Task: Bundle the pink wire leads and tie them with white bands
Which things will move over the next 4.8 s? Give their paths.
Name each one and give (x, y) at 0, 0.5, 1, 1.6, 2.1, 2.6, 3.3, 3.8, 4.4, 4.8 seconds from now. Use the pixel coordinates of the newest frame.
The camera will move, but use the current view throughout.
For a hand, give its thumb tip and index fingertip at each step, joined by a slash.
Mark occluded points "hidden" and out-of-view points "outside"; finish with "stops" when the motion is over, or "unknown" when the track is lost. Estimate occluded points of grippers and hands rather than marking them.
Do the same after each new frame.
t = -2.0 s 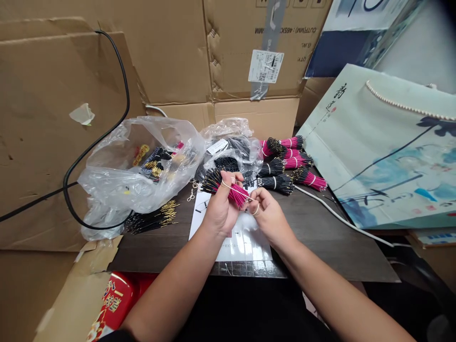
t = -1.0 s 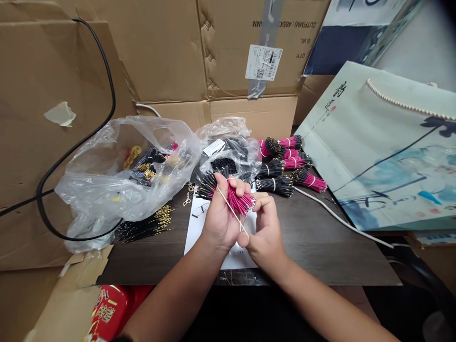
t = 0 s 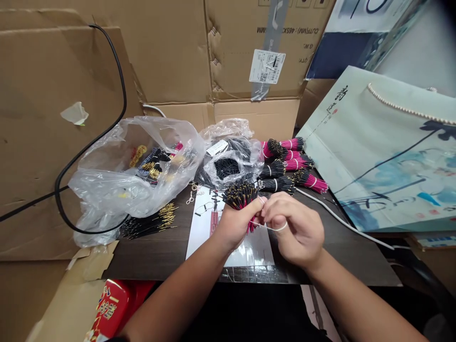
bundle of pink wire leads with black tips: (244, 203) (247, 205) (245, 201) (250, 211) (252, 211) (253, 211) (236, 200) (236, 201) (237, 203) (241, 203)
white rubber band: (271, 228) (283, 199) (284, 199) (279, 233) (279, 217) (279, 207) (258, 217) (255, 222) (255, 220) (258, 227)
left hand: (266, 196)/(258, 212) (268, 199)/(268, 218) (265, 198)/(260, 212) (272, 215)/(267, 225) (275, 211)/(262, 229) (278, 218)/(259, 229) (249, 187)/(250, 207) unknown
right hand: (276, 219)/(269, 226) (293, 194)/(314, 215) (286, 204)/(279, 176) (278, 236)/(303, 234) (296, 232)/(321, 237) (300, 202)/(299, 211) (254, 235)/(252, 210) (245, 236)/(248, 202) (245, 226)/(250, 204) (246, 228)/(250, 207)

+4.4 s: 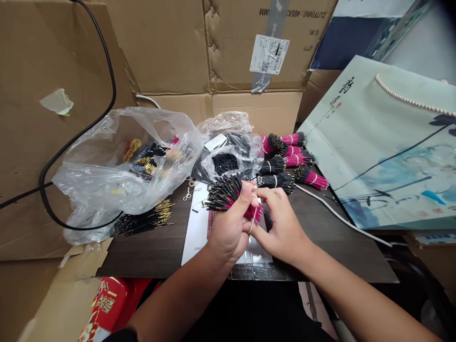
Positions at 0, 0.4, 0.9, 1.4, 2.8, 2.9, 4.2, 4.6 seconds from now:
bundle of pink wire leads with black tips: (235, 201) (239, 202) (237, 204) (241, 203) (273, 201) (276, 193) (275, 192) (271, 194)
white rubber band: (254, 219) (256, 225) (258, 229) (254, 216) (275, 225) (276, 215) (274, 216) (266, 219)
left hand: (247, 184)/(250, 197) (257, 187)/(259, 200) (256, 189)/(257, 199) (255, 190)/(256, 199) (229, 182)/(238, 205) (239, 197)/(243, 207) (264, 231)/(269, 235) (253, 231)/(252, 231)
right hand: (243, 224)/(248, 202) (244, 227)/(248, 205) (242, 240)/(249, 205) (246, 217)/(246, 208) (273, 224)/(264, 231) (275, 212)/(265, 221) (272, 203)/(262, 212) (269, 208)/(262, 220)

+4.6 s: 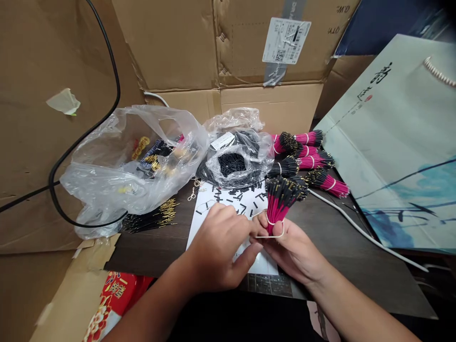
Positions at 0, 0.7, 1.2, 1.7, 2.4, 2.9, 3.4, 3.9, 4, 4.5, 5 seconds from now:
bundle of pink wire leads with black tips: (279, 204) (255, 212) (244, 222) (239, 214) (248, 215) (246, 219) (245, 220) (244, 221) (244, 222) (248, 222) (253, 232)
white rubber band: (272, 233) (257, 233) (247, 233) (237, 226) (246, 225) (244, 225) (243, 227) (242, 227) (243, 227) (245, 228) (243, 234)
left hand: (257, 244)/(255, 244) (265, 220)/(263, 223) (266, 234)/(266, 225) (262, 240)/(250, 237) (258, 241)/(250, 244) (244, 217)/(246, 241) (250, 219)/(242, 245) (234, 192)/(243, 244) (234, 192)/(245, 245) (234, 192)/(257, 239) (263, 244)/(269, 248)
right hand: (276, 221)/(268, 232) (250, 227)/(252, 233) (246, 242)/(242, 252) (284, 223)/(285, 209) (262, 223)/(263, 207) (264, 217)/(264, 201) (265, 223)/(261, 204) (265, 224)/(258, 207) (264, 223)/(259, 211) (266, 220)/(266, 220) (281, 202)/(276, 206)

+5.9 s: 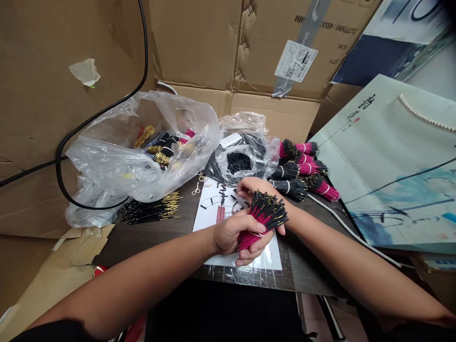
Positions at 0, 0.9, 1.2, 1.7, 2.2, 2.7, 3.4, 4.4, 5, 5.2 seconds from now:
bundle of pink wire leads with black tips: (261, 219) (261, 214) (258, 212) (256, 208) (272, 206) (275, 209) (267, 209) (261, 201) stops
white rubber band: (257, 233) (256, 224) (255, 221) (252, 215) (259, 215) (265, 215) (261, 212) (254, 204) stops
left hand: (265, 229)/(285, 234) (266, 221)/(282, 224) (265, 216)/(263, 234) (253, 190)/(258, 231) (272, 207)/(276, 213) (273, 203)/(268, 191) (266, 209)/(268, 200) (259, 201)/(257, 193) (265, 203)/(259, 193) (259, 202)/(259, 193)
right hand: (239, 192)/(241, 196) (283, 203)/(284, 201) (278, 208)/(276, 196) (264, 219)/(277, 185) (300, 194)/(276, 176) (293, 200)/(279, 178) (289, 197)/(272, 185) (278, 208)/(282, 198) (277, 208)/(280, 200) (277, 208)/(283, 197)

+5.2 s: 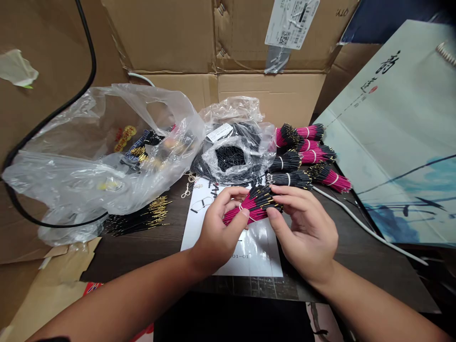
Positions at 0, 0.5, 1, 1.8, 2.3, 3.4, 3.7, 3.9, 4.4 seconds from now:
bundle of pink wire leads with black tips: (251, 206) (249, 206) (248, 206) (259, 212) (269, 210) (268, 233) (263, 240) (266, 235) (256, 230)
white rubber band: (244, 211) (241, 209) (240, 210) (249, 218) (261, 209) (266, 229) (262, 238) (264, 239) (245, 236)
left hand: (249, 207)/(249, 195) (253, 209)/(248, 196) (247, 209)/(246, 196) (261, 223)/(264, 203) (261, 207)/(260, 192) (284, 231)/(278, 256) (286, 237)/(279, 269) (292, 265)/(277, 255) (279, 263)/(267, 253)
right hand: (271, 213)/(276, 201) (269, 214)/(269, 202) (267, 212)/(269, 204) (301, 204)/(273, 174) (293, 198)/(283, 194) (280, 195)/(257, 201) (278, 219)/(246, 210) (314, 219)/(249, 203) (313, 223)/(254, 190)

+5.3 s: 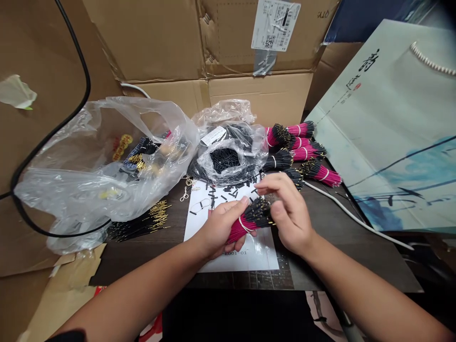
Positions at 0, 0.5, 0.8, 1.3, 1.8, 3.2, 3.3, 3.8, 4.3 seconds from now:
white rubber band: (246, 226) (243, 226) (249, 221) (247, 229) (247, 228) (237, 224) (236, 225) (254, 219) (246, 218)
left hand: (249, 196)/(254, 221) (249, 199)/(245, 212) (269, 226)/(257, 215) (266, 238)/(269, 235) (261, 241)/(250, 244) (257, 239)/(253, 232) (256, 243)/(253, 240) (261, 224)/(260, 230) (254, 218)/(249, 234)
right hand: (273, 204)/(255, 189) (261, 203)/(241, 185) (281, 178)/(246, 176) (299, 201)/(239, 192) (265, 217)/(250, 179) (263, 234)/(251, 184) (276, 227)/(252, 181) (273, 203)/(251, 190) (277, 221)/(250, 180)

